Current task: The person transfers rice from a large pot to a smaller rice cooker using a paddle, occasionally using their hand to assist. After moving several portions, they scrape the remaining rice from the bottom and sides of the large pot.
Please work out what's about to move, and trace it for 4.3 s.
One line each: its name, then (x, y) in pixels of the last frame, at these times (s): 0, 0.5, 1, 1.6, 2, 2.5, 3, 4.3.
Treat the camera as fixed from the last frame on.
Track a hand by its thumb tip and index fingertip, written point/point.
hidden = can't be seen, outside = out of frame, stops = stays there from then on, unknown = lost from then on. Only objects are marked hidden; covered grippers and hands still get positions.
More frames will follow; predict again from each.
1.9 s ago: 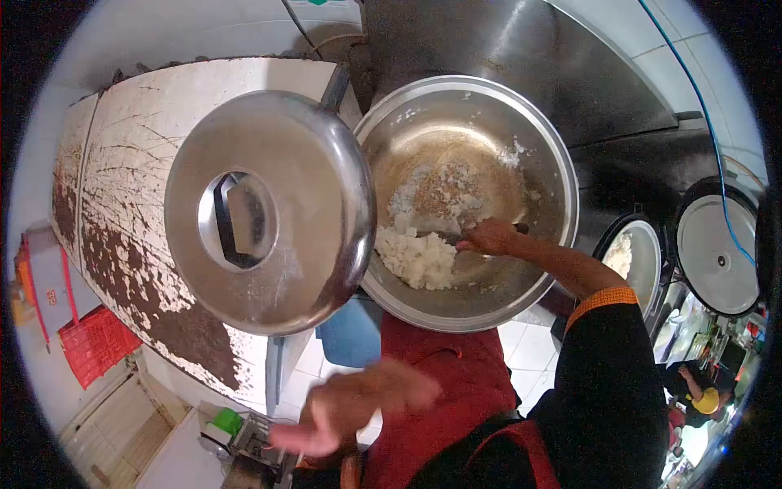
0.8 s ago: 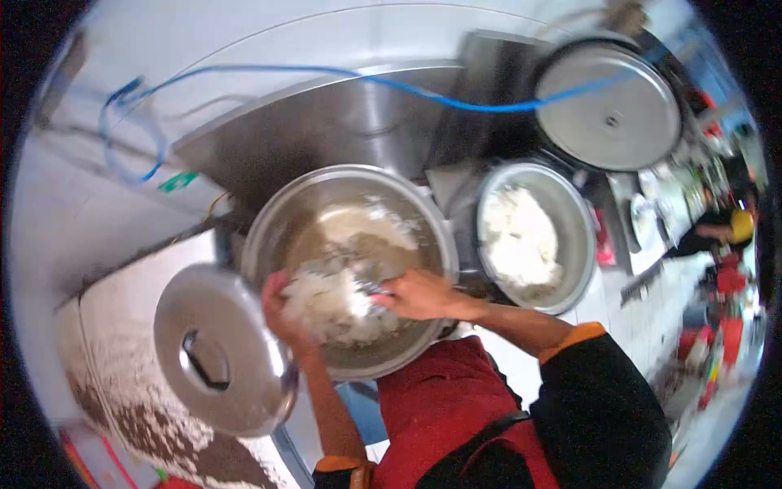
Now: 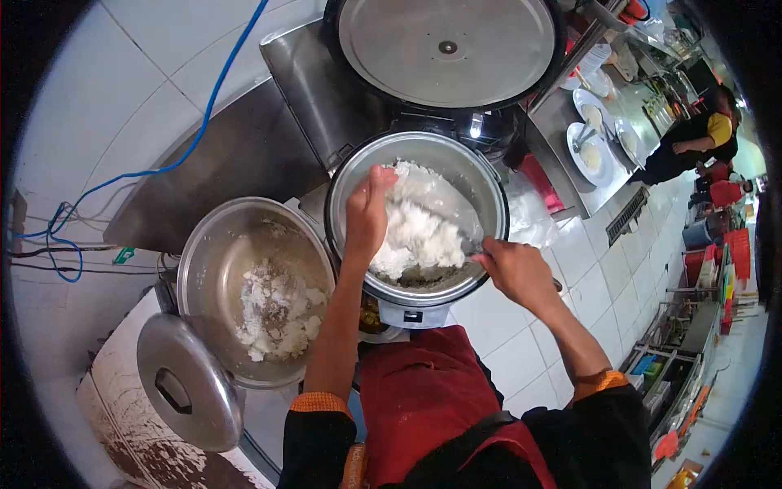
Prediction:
plastic-wrapped wooden rice paddle: (450, 225) (395, 219) (417, 199) (237, 278) (243, 271) (262, 295) (243, 312) (259, 236)
cooked white rice: (413, 237) (145, 339) stops
left hand: (370, 168)/(388, 170) (278, 199)/(327, 175) (193, 263)/(252, 199) (133, 410)/(123, 369) (139, 425)/(130, 387) (141, 417)/(131, 378) (111, 430)/(88, 391) (142, 415)/(135, 376)
right hand: (478, 258)/(491, 252) (438, 239)/(435, 229) (445, 230)/(459, 229) (272, 275)/(251, 272) (267, 280)/(260, 272) (278, 295)/(277, 288) (259, 312)/(256, 304) (279, 238)/(267, 232)

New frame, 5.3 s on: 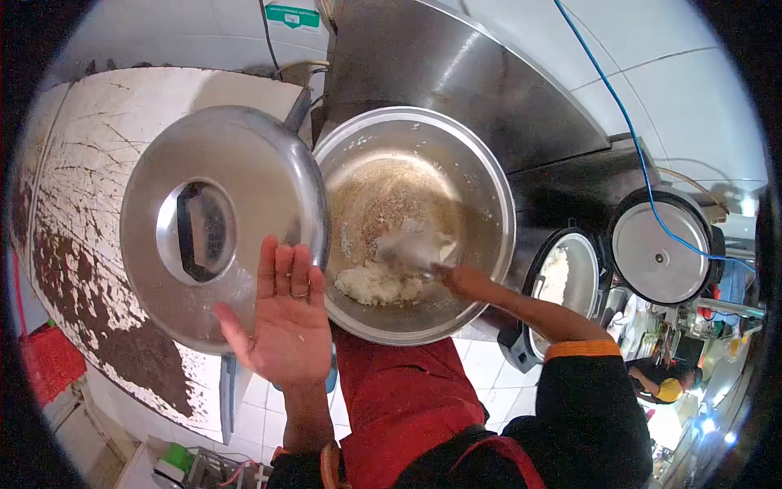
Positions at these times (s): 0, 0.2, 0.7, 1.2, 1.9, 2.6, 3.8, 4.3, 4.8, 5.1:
plastic-wrapped wooden rice paddle: (413, 254) (436, 194) (416, 269) (463, 226) (442, 244) (398, 266) (460, 279) (603, 331) (591, 320) (583, 287)
left hand: (211, 305)/(269, 238) (211, 307)/(270, 240) (235, 282)/(300, 226) (245, 275)/(307, 223) (244, 257)/(303, 207) (218, 356)/(247, 294) (390, 219)/(398, 210) (620, 284)/(612, 268) (580, 272)/(585, 285) (558, 283)/(595, 291)
right hand: (444, 271)/(436, 253) (447, 246)/(447, 241) (448, 282)/(446, 273) (477, 267)/(477, 263) (465, 279)/(464, 276) (405, 271)/(422, 275) (460, 313)/(463, 294) (596, 356)/(597, 338) (592, 353)/(593, 350) (584, 326)/(586, 321)

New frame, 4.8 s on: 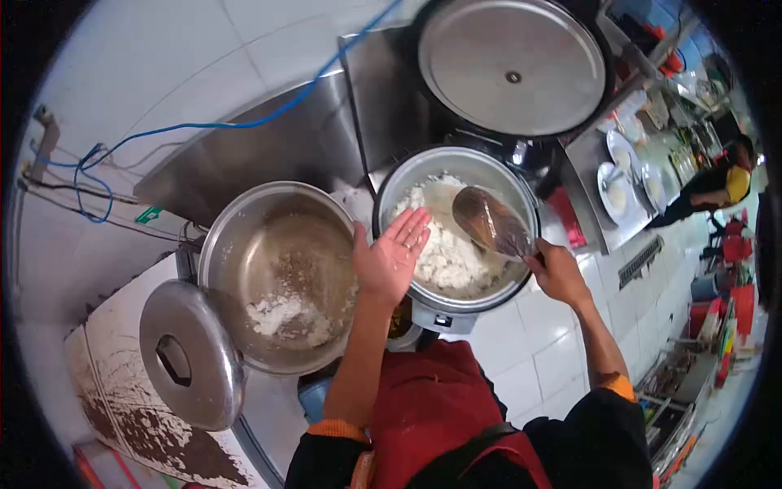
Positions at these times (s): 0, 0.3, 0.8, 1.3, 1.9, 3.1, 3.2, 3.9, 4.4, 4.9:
plastic-wrapped wooden rice paddle: (494, 225) (404, 215) (270, 300) (297, 312) (291, 234) (290, 315) (289, 310) (273, 294) (505, 226) (507, 213)
left hand: (355, 215)/(414, 208) (219, 285)/(283, 250) (129, 369)/(132, 354) (146, 382)/(141, 360) (159, 391)/(160, 383) (167, 401)/(171, 382) (170, 394)/(177, 377) (190, 309)/(212, 286) (394, 157)/(426, 160) (316, 214)/(337, 211)
right hand: (532, 259)/(535, 252) (436, 253)/(445, 243) (298, 295)/(285, 287) (308, 298)/(313, 293) (318, 257)/(318, 252) (286, 310)/(311, 298) (286, 310)/(313, 300) (270, 286)/(308, 287) (514, 251)/(524, 250) (531, 248)/(528, 248)

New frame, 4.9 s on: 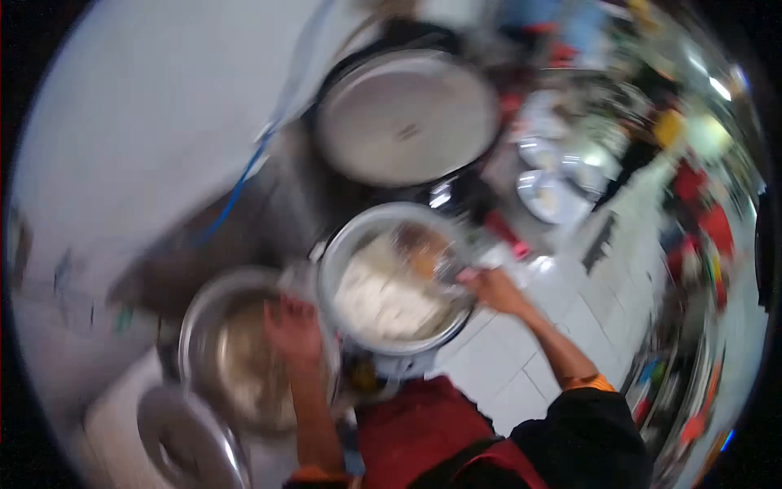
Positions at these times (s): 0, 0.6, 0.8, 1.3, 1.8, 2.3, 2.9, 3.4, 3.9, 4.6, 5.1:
plastic-wrapped wooden rice paddle: (430, 257) (274, 311) (305, 393) (281, 384) (226, 352) (249, 363) (276, 342) (206, 322) (209, 330) (229, 307) (260, 328)
left hand: (265, 302)/(281, 296) (191, 471)/(198, 465) (200, 483)/(203, 478) (194, 477)/(195, 471) outside/(204, 487) (199, 487)/(200, 481) (200, 484)/(202, 479) (198, 485)/(199, 479) outside/(207, 485) outside/(211, 483) (200, 488)/(202, 482)
right hand: (459, 281)/(459, 280) (291, 318)/(293, 313) (316, 378)/(321, 371) (287, 368)/(292, 359) (247, 350)/(245, 341) (270, 353)/(264, 350) (302, 353)/(308, 350) (222, 322)/(224, 315) (211, 312)/(211, 308) (244, 301)/(242, 292) (287, 340)/(284, 338)

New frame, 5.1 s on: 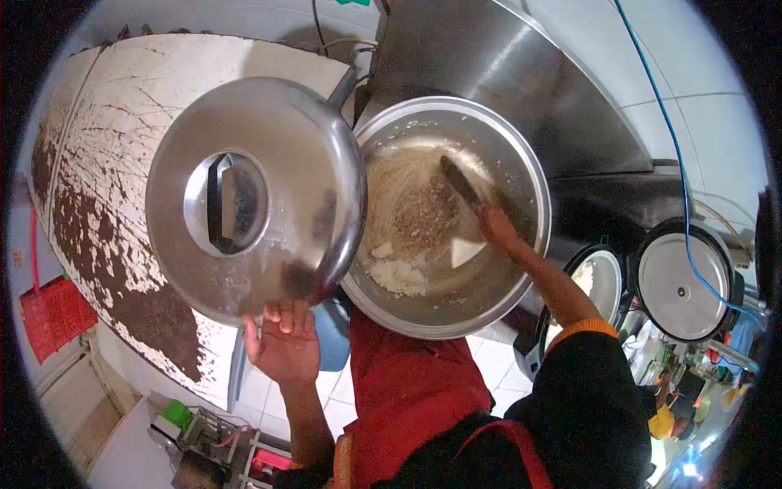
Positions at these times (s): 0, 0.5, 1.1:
plastic-wrapped wooden rice paddle: (462, 185) (434, 262) (483, 230)
left hand: (242, 315)/(272, 320) (259, 312)/(291, 322) (261, 312)/(292, 321)
right hand: (473, 227)/(467, 219) (473, 270)/(472, 264) (504, 247)/(514, 243)

